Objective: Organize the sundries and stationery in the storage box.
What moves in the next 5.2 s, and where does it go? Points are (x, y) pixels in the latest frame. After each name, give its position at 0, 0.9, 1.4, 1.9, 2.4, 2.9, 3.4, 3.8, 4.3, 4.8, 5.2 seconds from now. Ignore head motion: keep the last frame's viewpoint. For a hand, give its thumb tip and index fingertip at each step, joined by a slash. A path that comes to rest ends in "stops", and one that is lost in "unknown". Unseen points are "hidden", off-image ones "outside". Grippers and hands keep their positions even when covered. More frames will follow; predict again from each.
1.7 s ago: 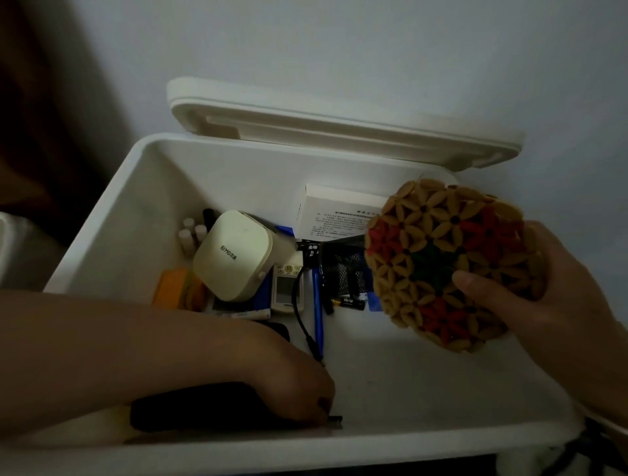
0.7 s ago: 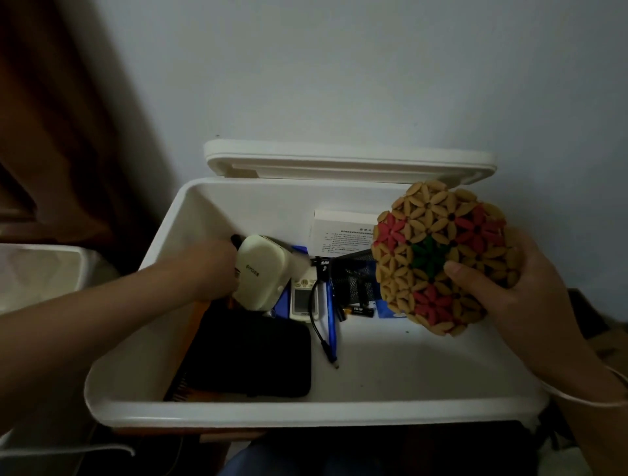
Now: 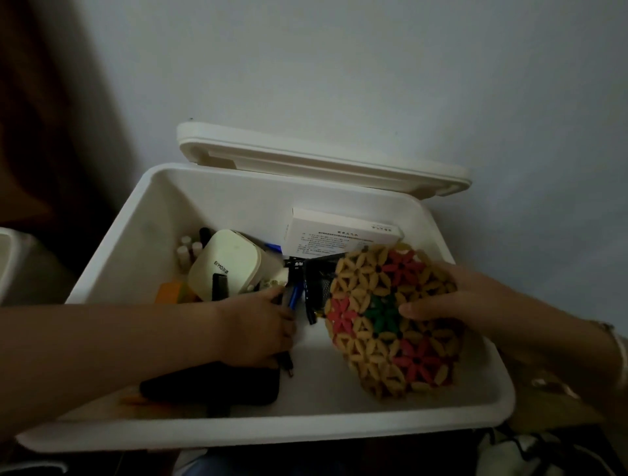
woven flower-pattern trivet: (392, 320) (349, 359) (358, 357) (354, 357) (340, 352) (342, 361) (343, 353) stops
black comb: (220, 290) (220, 290) (220, 290) (220, 290) hidden hidden hidden hidden hidden (230, 301) (247, 303)
left hand: (280, 359)/(288, 339) (302, 335)/(303, 323) (350, 335)/(331, 305) (356, 320)/(337, 309) (343, 312)/(334, 328) (345, 334)/(322, 325) (316, 317)/(311, 311) (291, 377)/(308, 305) (281, 372)/(281, 333) (339, 343)/(304, 346) (331, 348)/(303, 336)
right hand: (398, 320)/(384, 288) (366, 345)/(378, 311) (421, 277)/(440, 241) (430, 264)/(432, 238) (429, 263)/(434, 245) (429, 264)/(435, 245) (430, 264)/(436, 250) (430, 265)/(436, 252) stops

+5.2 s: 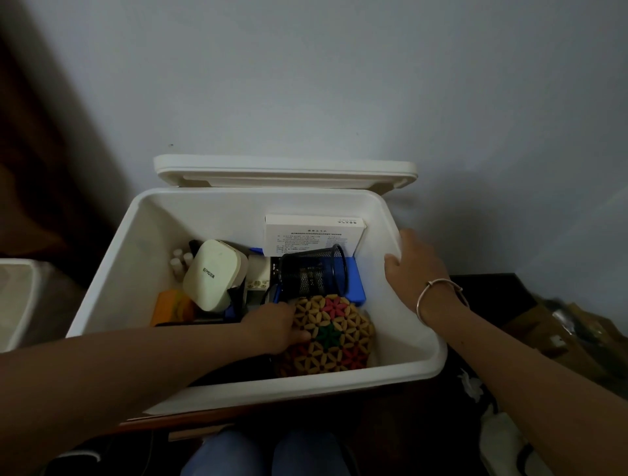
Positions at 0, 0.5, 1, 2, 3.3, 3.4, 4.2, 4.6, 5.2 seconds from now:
woven flower-pattern trivet: (326, 337) (315, 344) stops
black mesh pen holder: (314, 274) (325, 272) (262, 228) (214, 222) (207, 212) (210, 213) (220, 220) (225, 227) (251, 251)
white and green medicine box: (314, 234) (314, 234) (314, 234) (314, 234) (317, 216) (318, 214) (321, 277) (309, 279) (402, 226)
flat blue box: (354, 284) (354, 284) (354, 284) (325, 269) (340, 264) (338, 262) (337, 280) (337, 292) (337, 292)
left hand: (312, 332)/(288, 325) (319, 298)/(318, 239) (281, 258)/(247, 225) (252, 245)/(210, 221) (248, 235)/(213, 209) (251, 234)/(214, 209) (260, 242)/(223, 215) (264, 249)/(228, 223) (279, 257)/(248, 239)
right hand: (387, 250)/(395, 242) (389, 251)/(396, 245) (378, 255)/(394, 227) (326, 291)/(341, 259) (317, 257)/(335, 242) (320, 253)/(341, 249) (348, 260)/(344, 270) (351, 226)/(335, 249) (450, 203)/(445, 200)

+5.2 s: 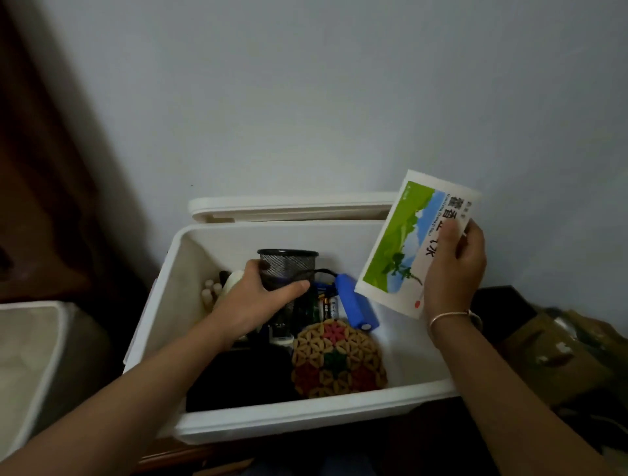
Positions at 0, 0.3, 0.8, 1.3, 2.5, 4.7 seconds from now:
black mesh pen holder: (287, 274) (343, 286) (372, 303) stops
white and green medicine box: (416, 243) (466, 231) (470, 237) (440, 246) (463, 242) (362, 309)
black zippered case: (240, 378) (240, 378) (240, 378) (232, 380) (310, 282) (369, 269)
orange carton: (200, 331) (200, 331) (200, 331) (200, 331) (200, 331) (176, 350)
left hand: (307, 279)/(273, 265) (368, 287)/(331, 281) (357, 295)/(347, 292) (235, 343)/(228, 329) (309, 262)/(286, 264) (235, 344)/(210, 342)
right hand: (454, 221)/(448, 219) (493, 234)/(493, 227) (488, 239)/(483, 235) (458, 230)/(448, 230) (471, 233)/(464, 232) (386, 237)/(374, 241)

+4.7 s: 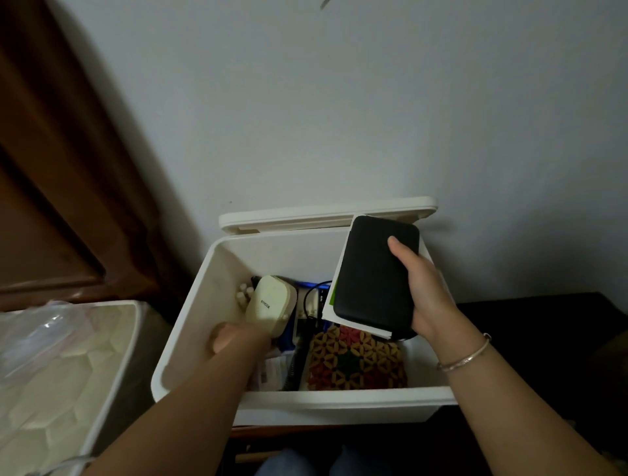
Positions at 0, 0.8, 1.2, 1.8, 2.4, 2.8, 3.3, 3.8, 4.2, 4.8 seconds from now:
white and green medicine box: (334, 309) (358, 333) (354, 346) (293, 301) (231, 290) (232, 288) (226, 284) (223, 279) stops
black zippered case: (377, 273) (389, 290) (364, 322) (247, 277) (172, 276) (171, 277) (162, 277) (158, 270) stops
orange carton: (216, 343) (354, 270) (364, 278) (224, 270) (156, 285) (154, 283) (146, 284) (139, 283) stops
cream Epson label printer: (271, 305) (271, 305) (271, 305) (260, 329) (256, 340) (320, 288) (399, 353) (389, 366) stops
small white and blue packet: (275, 371) (275, 371) (275, 371) (275, 371) (275, 371) (275, 371) (275, 371) (275, 371) (271, 383) (319, 282)
left hand: (263, 341)/(244, 338) (350, 236)/(351, 246) (362, 247)/(336, 263) (228, 260)/(252, 261) (163, 274)/(182, 265) (156, 273)/(184, 261) (154, 269)/(169, 260) (137, 272)/(162, 261) stops
right hand: (387, 241)/(380, 245) (394, 235)/(360, 253) (364, 246)/(349, 257) (335, 272)/(329, 270) (260, 321)/(282, 302) (332, 262)/(348, 267) (397, 328)/(404, 316) (257, 350)/(254, 330) (272, 385)/(264, 361) (327, 281)/(325, 266)

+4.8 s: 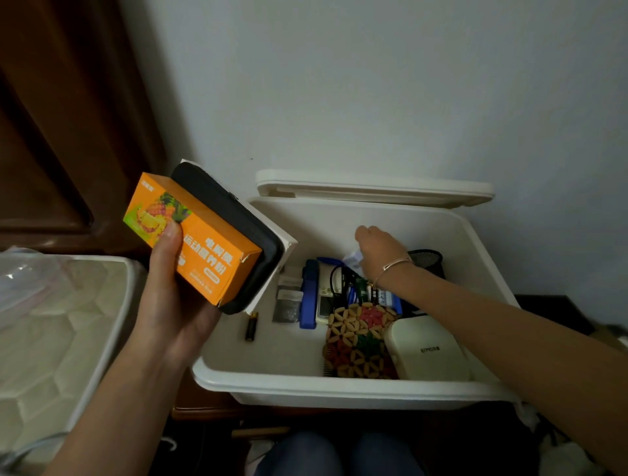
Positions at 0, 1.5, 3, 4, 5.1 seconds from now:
white and green medicine box: (280, 243) (272, 248) (239, 206) (260, 272) (256, 284)
black zippered case: (235, 224) (256, 316) (235, 286) (257, 316) (257, 325)
orange carton: (191, 238) (291, 315) (271, 281) (287, 344) (281, 350)
small white and blue packet: (353, 260) (367, 289) stops
silver pill blister pack: (287, 302) hidden (333, 259) (387, 240) (383, 271)
black and gold battery: (251, 327) (388, 233) hidden hidden hidden
left hand: (174, 226)/(211, 212) (299, 303)/(265, 240) (284, 264)/(236, 204) (297, 343)/(298, 309) (286, 352)/(304, 313)
right hand: (361, 260)/(360, 243) (380, 241)/(385, 241) (327, 261)/(330, 251) (382, 234)/(391, 229) (395, 248)/(398, 235)

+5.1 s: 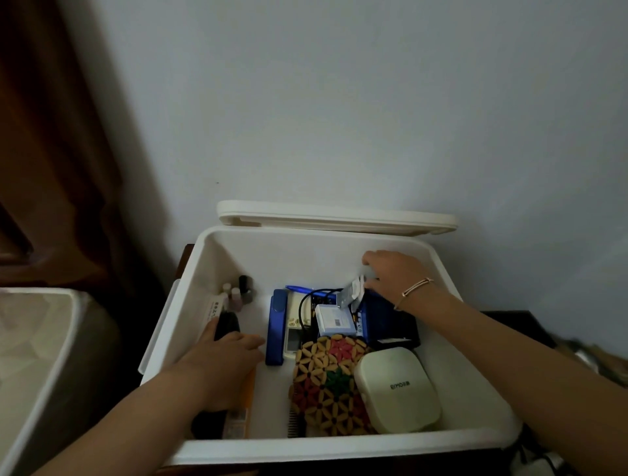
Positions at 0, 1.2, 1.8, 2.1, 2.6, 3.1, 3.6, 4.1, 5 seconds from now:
woven flower-pattern trivet: (331, 386) (331, 386) (331, 386) (331, 386) (331, 386) (331, 386) (366, 389) (372, 388) (381, 388)
black mesh pen holder: (389, 320) (407, 275) (408, 273) (407, 272) (412, 270) (409, 272) stops
black zippered case: (216, 368) (244, 342) stops
orange carton: (240, 398) (261, 352) stops
cream Epson label printer: (396, 390) (396, 390) (405, 392) (404, 395) (294, 287) (294, 313) (298, 315) (298, 315) (311, 339)
left hand: (248, 397)/(270, 349) (258, 391)/(270, 336) (402, 383)/(374, 361) (401, 381)/(383, 366) (286, 287)/(286, 291) (285, 300)/(271, 285) (331, 379)/(325, 384) (338, 390)/(337, 387) (308, 336)/(294, 296)
right hand: (364, 277)/(367, 262) (422, 248)/(418, 252) (424, 244)/(420, 249) (425, 245)/(421, 252) (433, 241)/(427, 247) (429, 244)/(423, 249) stops

